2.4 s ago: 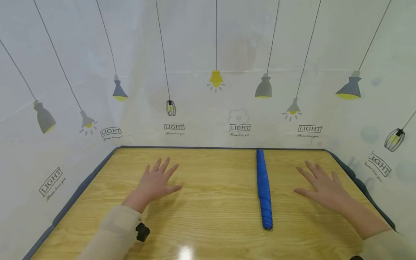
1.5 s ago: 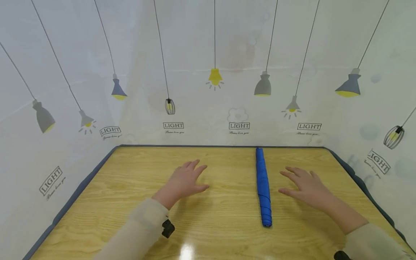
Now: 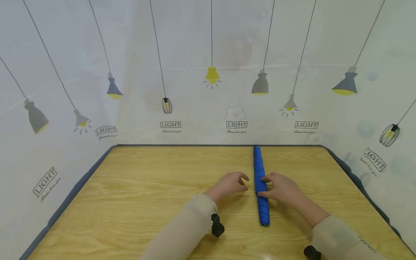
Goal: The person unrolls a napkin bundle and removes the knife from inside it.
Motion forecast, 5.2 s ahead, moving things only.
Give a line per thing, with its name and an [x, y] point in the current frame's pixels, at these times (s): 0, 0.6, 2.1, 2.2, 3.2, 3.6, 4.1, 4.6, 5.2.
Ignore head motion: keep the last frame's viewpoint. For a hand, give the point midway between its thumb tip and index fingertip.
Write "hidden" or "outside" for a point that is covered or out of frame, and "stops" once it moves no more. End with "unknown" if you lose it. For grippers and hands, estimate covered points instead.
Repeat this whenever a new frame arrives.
blue cloth napkin: [261, 185] [261, 185] [260, 185] [260, 186] [260, 188] [260, 189] [265, 192] [270, 192] [273, 192]
left hand: [247, 182] [254, 183] [257, 179] [257, 179] [257, 181] [257, 182] [263, 183] [269, 182] [273, 181]
right hand: [258, 185] [258, 185] [257, 207] [257, 207] [258, 215] [259, 220] [264, 224] [273, 225] [279, 225]

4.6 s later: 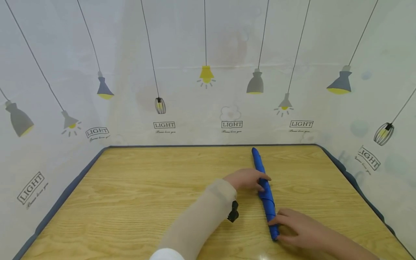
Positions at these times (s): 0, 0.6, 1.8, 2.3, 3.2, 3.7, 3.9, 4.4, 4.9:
left hand: [265, 183] [269, 181] [277, 197] [284, 216] [281, 230] [272, 230] [271, 230] [266, 229] [263, 228]
right hand: [269, 226] [275, 226] [280, 196] [276, 195] stops

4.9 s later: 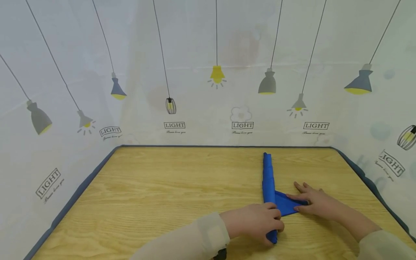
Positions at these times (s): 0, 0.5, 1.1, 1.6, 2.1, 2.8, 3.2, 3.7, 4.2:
blue cloth napkin: [272, 197] [271, 197] [272, 201] [271, 202] [267, 200] [264, 198] [264, 198] [260, 197] [257, 196]
left hand: [274, 233] [266, 230] [259, 233] [256, 232] [250, 229] [248, 226] [248, 226] [243, 221] [237, 219]
right hand: [285, 199] [285, 201] [286, 210] [281, 207] stops

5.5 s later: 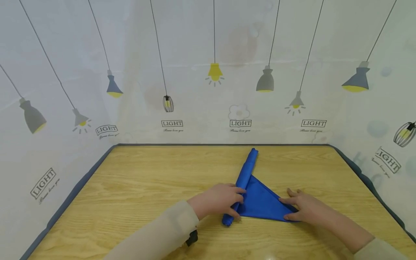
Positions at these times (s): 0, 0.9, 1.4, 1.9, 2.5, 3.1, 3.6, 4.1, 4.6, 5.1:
blue cloth napkin: [254, 193] [250, 192] [246, 190] [244, 190] [241, 189] [239, 189] [237, 188] [235, 187] stops
left hand: [240, 207] [232, 201] [228, 200] [222, 195] [218, 196] [215, 195] [209, 192] [205, 192] [209, 194] [204, 193]

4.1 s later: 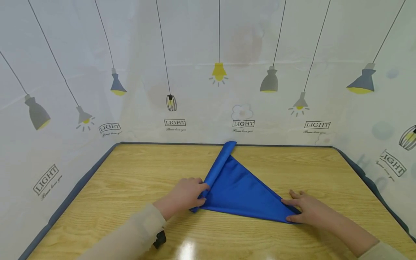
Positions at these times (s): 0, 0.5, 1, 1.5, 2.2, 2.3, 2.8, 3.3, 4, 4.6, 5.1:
blue cloth napkin: [237, 188] [237, 188] [236, 187] [234, 187] [232, 187] [232, 187] [230, 186] [228, 185] [226, 185] stops
left hand: [207, 192] [211, 194] [206, 193] [201, 194] [197, 195] [197, 194] [194, 190] [190, 187] [187, 188] [183, 188] [179, 188]

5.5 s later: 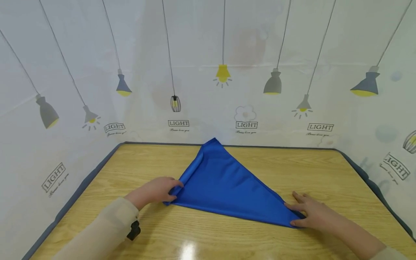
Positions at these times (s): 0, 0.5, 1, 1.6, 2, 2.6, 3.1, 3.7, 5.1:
blue cloth napkin: [226, 186] [225, 191] [224, 192] [223, 191] [222, 191] [221, 190] [219, 190] [218, 190] [216, 189]
left hand: [181, 190] [179, 195] [178, 196] [173, 194] [171, 193] [174, 192] [170, 189] [167, 189] [161, 184]

